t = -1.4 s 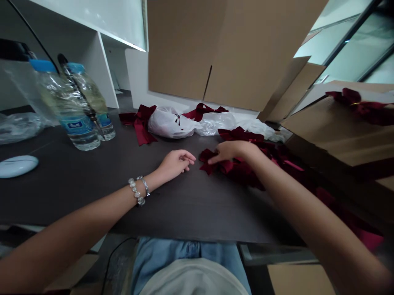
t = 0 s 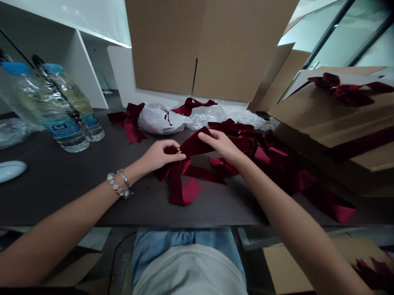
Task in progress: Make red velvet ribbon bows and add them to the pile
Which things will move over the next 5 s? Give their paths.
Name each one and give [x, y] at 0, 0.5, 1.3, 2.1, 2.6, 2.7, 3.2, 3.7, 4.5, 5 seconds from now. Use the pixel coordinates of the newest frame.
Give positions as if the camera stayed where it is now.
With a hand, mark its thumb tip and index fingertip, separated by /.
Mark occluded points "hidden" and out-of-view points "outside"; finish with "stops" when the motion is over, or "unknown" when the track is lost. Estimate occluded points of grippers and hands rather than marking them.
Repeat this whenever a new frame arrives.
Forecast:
red velvet ribbon bow: [181, 153] [183, 157] [180, 154] [181, 151] [182, 153] [182, 153] [183, 156] [183, 162] stops
left hand: [187, 156]/[181, 154] [187, 158]/[185, 155] [181, 147]/[183, 147] [181, 149]/[183, 142] [182, 152]/[186, 148] [183, 153]/[187, 149] [183, 158]/[185, 155] [181, 163]/[184, 165] [179, 161]/[183, 160] [179, 161]/[182, 161]
right hand: [198, 133]/[196, 139] [181, 149]/[183, 150] [185, 153]/[183, 153] [188, 150]/[189, 151] [184, 152]/[184, 148] [185, 150]/[185, 150] [187, 149]/[186, 151] [186, 155]/[186, 154] [184, 160]/[181, 154] [187, 156]/[183, 154]

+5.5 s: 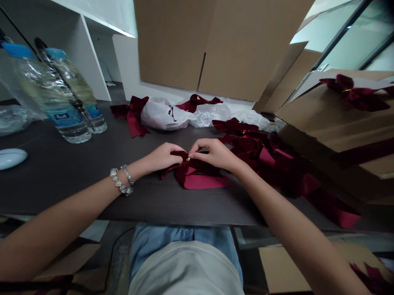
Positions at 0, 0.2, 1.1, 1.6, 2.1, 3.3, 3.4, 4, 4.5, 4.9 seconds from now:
red velvet ribbon bow: [188, 162] [188, 162] [189, 159] [193, 155] [190, 139] [185, 143] stops
left hand: [182, 160]/[186, 162] [182, 160]/[186, 163] [182, 159]/[187, 160] [187, 155]/[185, 152] [176, 128]/[177, 131] [160, 125]/[163, 136] [159, 123]/[162, 135] [158, 120]/[156, 135] [157, 121]/[157, 135] [153, 120]/[154, 133]
right hand: [190, 155]/[191, 156] [190, 153]/[191, 156] [194, 157]/[190, 154] [203, 152]/[208, 152] [213, 136]/[210, 136] [208, 124]/[206, 135] [208, 124]/[206, 135] [203, 127]/[206, 139] [203, 129]/[203, 139] [208, 121]/[208, 135]

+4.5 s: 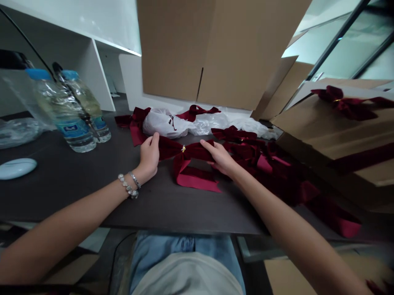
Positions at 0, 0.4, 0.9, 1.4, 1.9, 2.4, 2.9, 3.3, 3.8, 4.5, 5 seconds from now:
red velvet ribbon bow: [183, 152] [183, 153] [184, 152] [189, 141] [185, 166] [184, 178] [184, 176] stops
left hand: [158, 133]/[158, 146] [155, 132]/[155, 145] [155, 131]/[153, 146] [142, 114]/[144, 127] [155, 142]/[153, 152] [171, 174]/[173, 172] [165, 172]/[166, 171] [164, 179]/[161, 176] [162, 178]/[155, 178] [160, 174]/[153, 175] [160, 173]/[152, 173]
right hand: [201, 141]/[201, 149] [205, 134]/[206, 146] [207, 133]/[207, 147] [240, 113]/[218, 131] [216, 148]/[216, 163] [204, 172]/[199, 172] [206, 171]/[203, 169] [210, 171]/[210, 170] [209, 179]/[209, 176] [210, 175]/[213, 177] [210, 175]/[214, 175]

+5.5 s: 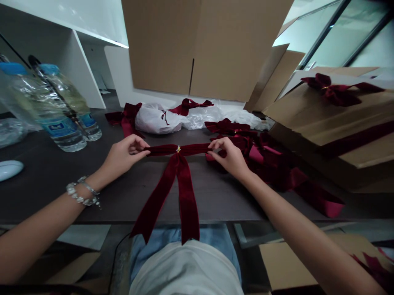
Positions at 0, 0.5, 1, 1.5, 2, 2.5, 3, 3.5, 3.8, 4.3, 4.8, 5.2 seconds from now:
red velvet ribbon bow: [179, 152] [179, 151] [176, 161] [180, 162] [179, 162] [172, 161] [171, 162] [174, 158] [177, 160] [178, 161] [179, 160] [182, 160]
short red velvet strip: hidden hidden hidden hidden hidden hidden hidden hidden hidden hidden [166, 120] [171, 105]
left hand: [152, 152]/[143, 149] [149, 148]/[142, 144] [146, 157]/[147, 156] [175, 161]/[176, 159] [176, 166]/[177, 160] [162, 172]/[161, 168] [158, 175]/[148, 172] [176, 162]/[174, 156] [180, 163]/[175, 161] [182, 164]/[179, 161] [182, 163]/[179, 160] [183, 156]/[181, 148]
right hand: [210, 152]/[217, 150] [209, 152]/[218, 148] [205, 158]/[206, 156] [190, 171]/[189, 170] [198, 158]/[197, 162] [179, 162]/[177, 162] [177, 163]/[175, 162] [177, 161]/[174, 161] [171, 117]/[165, 119] [164, 126]/[162, 125] [169, 116]/[166, 112] [173, 105]/[167, 100]

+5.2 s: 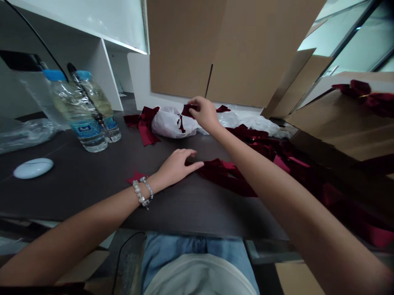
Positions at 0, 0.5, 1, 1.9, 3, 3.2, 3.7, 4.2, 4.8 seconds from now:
short red velvet strip: [190, 110] [190, 153] [196, 151] [198, 152] [197, 154] [198, 162] [195, 164] [195, 165] [196, 167]
left hand: [203, 163]/[199, 154] [192, 151]/[194, 148] [199, 154]/[196, 153] [200, 152]/[197, 152] [191, 155]/[192, 153] [193, 168]/[195, 169] [194, 172]/[196, 175] [196, 172]/[198, 175] [197, 179]/[194, 177]
right hand: [193, 110]/[187, 105] [198, 157]/[200, 157] [200, 155]/[202, 147] [199, 155]/[199, 154] [203, 154]/[201, 151] [200, 155]/[202, 154] [194, 157]/[195, 155] [194, 160]/[194, 159] [202, 164]/[195, 166]

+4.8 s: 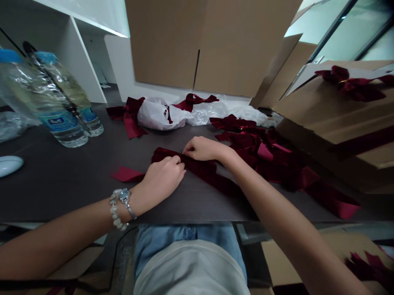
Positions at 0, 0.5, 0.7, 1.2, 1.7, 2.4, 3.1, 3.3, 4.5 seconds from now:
red velvet ribbon bow: [186, 161] [184, 151] [179, 135] stops
short red velvet strip: [183, 158] [183, 147] [180, 131] [179, 132] [178, 135] [179, 136] [178, 135] [178, 135] [178, 131]
left hand: [183, 170]/[181, 168] [182, 158]/[181, 152] [176, 139]/[179, 135] [178, 135]/[183, 135] [179, 139]/[180, 136] [177, 140]/[178, 136] [176, 137]/[169, 140] [177, 137]/[168, 142] [176, 136]/[168, 138]
right hand: [189, 155]/[183, 157] [184, 146]/[187, 152] [180, 136]/[181, 137] [180, 136]/[179, 136] [182, 139]/[183, 136] [178, 139]/[184, 141] [181, 137]/[184, 140] [181, 135]/[185, 139] [182, 132]/[189, 133]

